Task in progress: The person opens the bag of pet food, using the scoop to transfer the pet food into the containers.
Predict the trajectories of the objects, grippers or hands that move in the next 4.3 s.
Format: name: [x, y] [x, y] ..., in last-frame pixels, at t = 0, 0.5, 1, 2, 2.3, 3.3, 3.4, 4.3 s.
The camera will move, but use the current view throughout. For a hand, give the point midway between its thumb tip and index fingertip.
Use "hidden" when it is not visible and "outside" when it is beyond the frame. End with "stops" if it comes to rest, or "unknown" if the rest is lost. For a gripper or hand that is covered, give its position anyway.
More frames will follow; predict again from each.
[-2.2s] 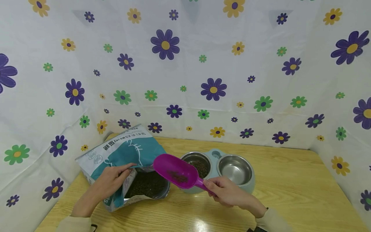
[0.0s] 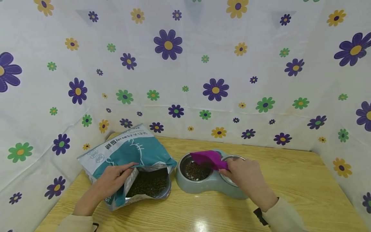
purple plastic scoop: [210, 160] [209, 160] [197, 174] [173, 184] [167, 186] stops
right hand: [218, 170] [218, 170] [217, 180] [174, 195] [172, 188] [183, 194] [184, 195] [189, 196]

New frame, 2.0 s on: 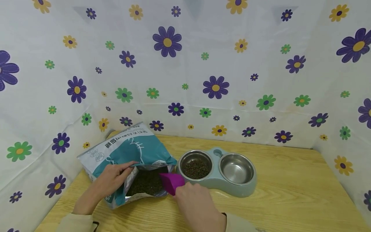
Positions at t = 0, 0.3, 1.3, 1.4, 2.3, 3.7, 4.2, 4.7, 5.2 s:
purple plastic scoop: [173, 182] [167, 185] [167, 188] [167, 188] [168, 186] [212, 162] [214, 160] [211, 158] [211, 161]
right hand: [174, 194] [172, 187] [183, 192] [184, 193] [189, 195] [226, 171] [224, 170] [220, 170] [220, 172]

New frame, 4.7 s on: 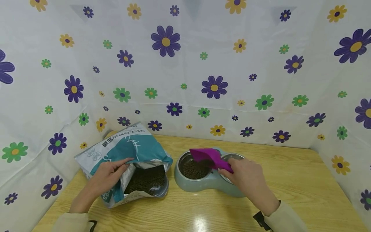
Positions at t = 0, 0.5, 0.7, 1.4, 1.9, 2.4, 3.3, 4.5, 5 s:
purple plastic scoop: [209, 158] [209, 161] [209, 159] [222, 170] [208, 164] [189, 173] [165, 181] [161, 186] [161, 185]
right hand: [218, 170] [219, 172] [219, 173] [223, 192] [209, 183] [204, 190] [174, 193] [176, 191] [180, 193]

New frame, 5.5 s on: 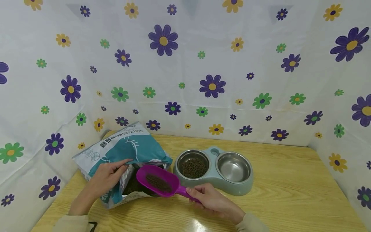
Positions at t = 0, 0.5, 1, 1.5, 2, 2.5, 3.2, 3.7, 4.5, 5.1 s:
purple plastic scoop: [162, 182] [162, 181] [167, 179] [194, 163] [208, 162] [208, 161] [208, 158] [207, 158] [200, 167] [170, 186]
right hand: [183, 191] [182, 188] [188, 186] [212, 173] [223, 170] [223, 168] [216, 165] [218, 167] [219, 179] [190, 191]

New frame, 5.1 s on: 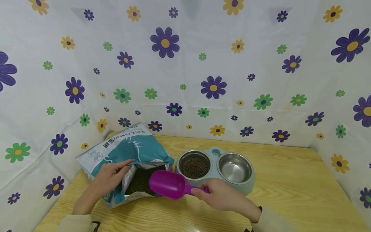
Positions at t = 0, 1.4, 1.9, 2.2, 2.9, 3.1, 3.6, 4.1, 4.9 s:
purple plastic scoop: [172, 186] [158, 185] [162, 187] [162, 188] [166, 187] [166, 187] [177, 178] [208, 164] [244, 164]
right hand: [191, 191] [172, 188] [179, 191] [181, 193] [189, 194] [190, 194] [200, 188] [228, 178] [256, 177]

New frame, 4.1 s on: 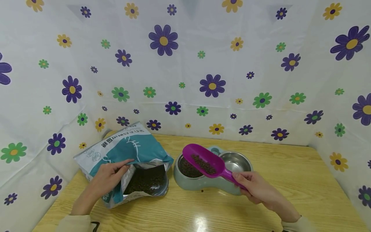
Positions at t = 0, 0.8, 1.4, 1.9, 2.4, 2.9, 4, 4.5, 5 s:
purple plastic scoop: [208, 163] [243, 162] [246, 165] [248, 166] [246, 166] [245, 166] [229, 166] [194, 183] [174, 187]
right hand: [227, 177] [255, 176] [256, 176] [255, 178] [253, 180] [253, 181] [241, 181] [215, 192] [193, 192]

